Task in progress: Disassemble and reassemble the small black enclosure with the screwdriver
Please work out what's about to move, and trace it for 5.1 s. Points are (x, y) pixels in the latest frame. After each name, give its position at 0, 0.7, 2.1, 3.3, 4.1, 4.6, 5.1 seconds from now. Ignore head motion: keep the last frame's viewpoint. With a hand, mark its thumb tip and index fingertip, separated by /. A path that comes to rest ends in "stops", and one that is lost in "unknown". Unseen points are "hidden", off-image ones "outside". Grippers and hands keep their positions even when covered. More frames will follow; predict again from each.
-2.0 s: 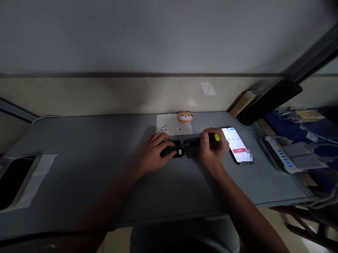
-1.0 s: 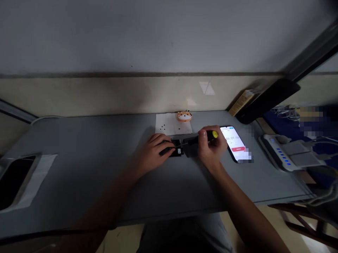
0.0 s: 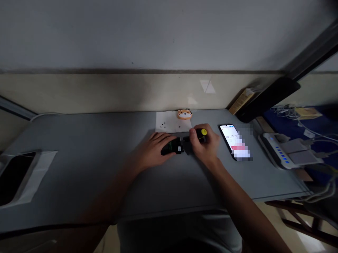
black and yellow screwdriver: (196, 135) (195, 135) (193, 125) (192, 127) (195, 128) (191, 128) (189, 126)
left hand: (174, 151)/(177, 140) (174, 151)/(176, 142) (174, 150)/(174, 146) stops
right hand: (190, 129)/(192, 133) (187, 129)/(189, 133) (185, 116)/(186, 125) (199, 110)/(186, 119) (190, 117)/(194, 126) (197, 113)/(193, 123) (195, 114)/(193, 123)

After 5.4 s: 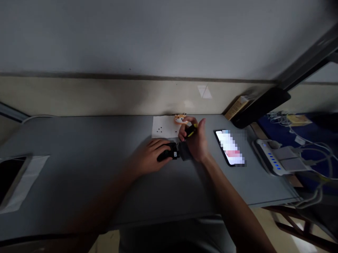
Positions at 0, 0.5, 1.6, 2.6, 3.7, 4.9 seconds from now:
black and yellow screwdriver: (189, 132) (188, 134) (185, 134) (190, 133) (189, 135) (191, 125)
left hand: (170, 156)/(171, 152) (171, 155)/(172, 151) (171, 155)/(172, 151) (170, 156)/(173, 151) (170, 156)/(173, 151) (160, 143)/(163, 146)
right hand: (198, 118)/(186, 127) (198, 118)/(185, 125) (195, 121)/(184, 126) (200, 117)/(185, 124) (187, 125)/(188, 131) (198, 116)/(194, 122)

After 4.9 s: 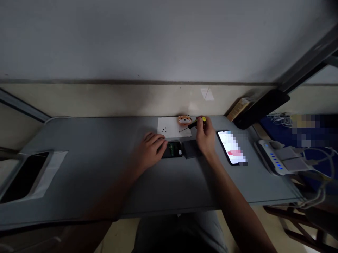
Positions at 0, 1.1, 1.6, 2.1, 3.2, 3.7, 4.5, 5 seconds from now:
black and yellow screwdriver: (193, 124) (185, 130) (181, 133) (181, 132) (180, 132) (180, 132) (170, 127) (169, 129)
left hand: (165, 141)/(167, 144) (165, 141)/(166, 141) (158, 142)/(164, 142) (159, 143)/(165, 143) stops
right hand: (199, 116)/(195, 122) (195, 117)/(188, 124) (189, 121)/(184, 127) (189, 122)/(184, 127) (188, 122)/(184, 128) (187, 122)/(183, 128) (160, 120)/(170, 125) (161, 117)/(169, 126)

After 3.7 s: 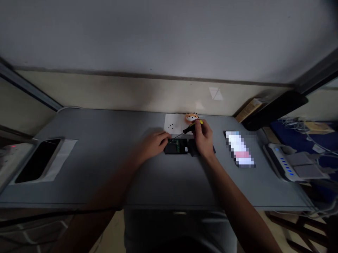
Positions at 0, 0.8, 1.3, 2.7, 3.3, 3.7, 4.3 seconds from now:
black and yellow screwdriver: (188, 129) (179, 123) (179, 125) (183, 125) (185, 124) (187, 126) (203, 145)
left hand: (166, 139)/(172, 140) (166, 139)/(171, 142) (167, 139)/(171, 142) (166, 141)/(171, 141) (167, 139)/(171, 141) (168, 139)/(171, 142) (170, 152)/(172, 138)
right hand: (197, 120)/(191, 126) (170, 115)/(179, 121) (173, 112)/(178, 122) (191, 111)/(180, 119) (195, 109)/(183, 116) (186, 114)/(186, 120) (198, 154)/(194, 138)

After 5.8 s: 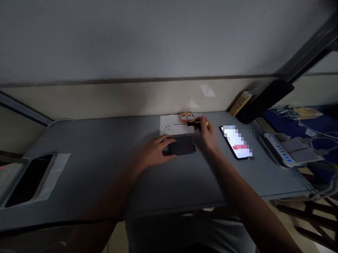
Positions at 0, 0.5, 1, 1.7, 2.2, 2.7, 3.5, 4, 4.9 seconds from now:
black and yellow screwdriver: (194, 124) (188, 124) (195, 127) (192, 130) (192, 130) (185, 127) (203, 128) (200, 130) (201, 125)
small black enclosure body with circuit board: (181, 147) (181, 144) (180, 139) (178, 140) (178, 140) (178, 139) (174, 143) (174, 143) (177, 142)
left hand: (175, 154)/(176, 142) (172, 147)/(173, 141) (168, 135)/(169, 143) (164, 137)/(169, 138) (163, 141)/(168, 142) (168, 143)/(171, 141) (174, 142)/(177, 143) (174, 141)/(176, 142) (174, 143)/(182, 141)
right hand: (203, 113)/(194, 123) (196, 117)/(190, 123) (206, 114)/(196, 125) (201, 114)/(193, 127) (203, 114)/(194, 126) (194, 119)/(187, 126) (211, 115)/(208, 124) (209, 114)/(204, 124) (214, 114)/(205, 123)

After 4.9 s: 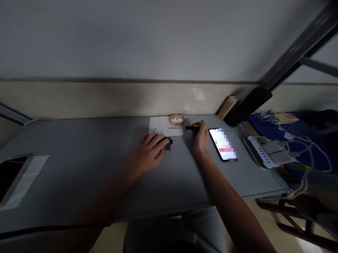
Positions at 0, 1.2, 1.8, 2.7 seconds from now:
black and yellow screwdriver: (189, 128) (175, 129) (180, 128) (185, 131)
left hand: (161, 146)/(170, 143) (156, 141)/(159, 139) (159, 145)/(162, 139) (154, 138)/(156, 148)
right hand: (201, 118)/(194, 126) (180, 123)/(176, 128) (188, 119)/(183, 127) (194, 122)/(191, 127)

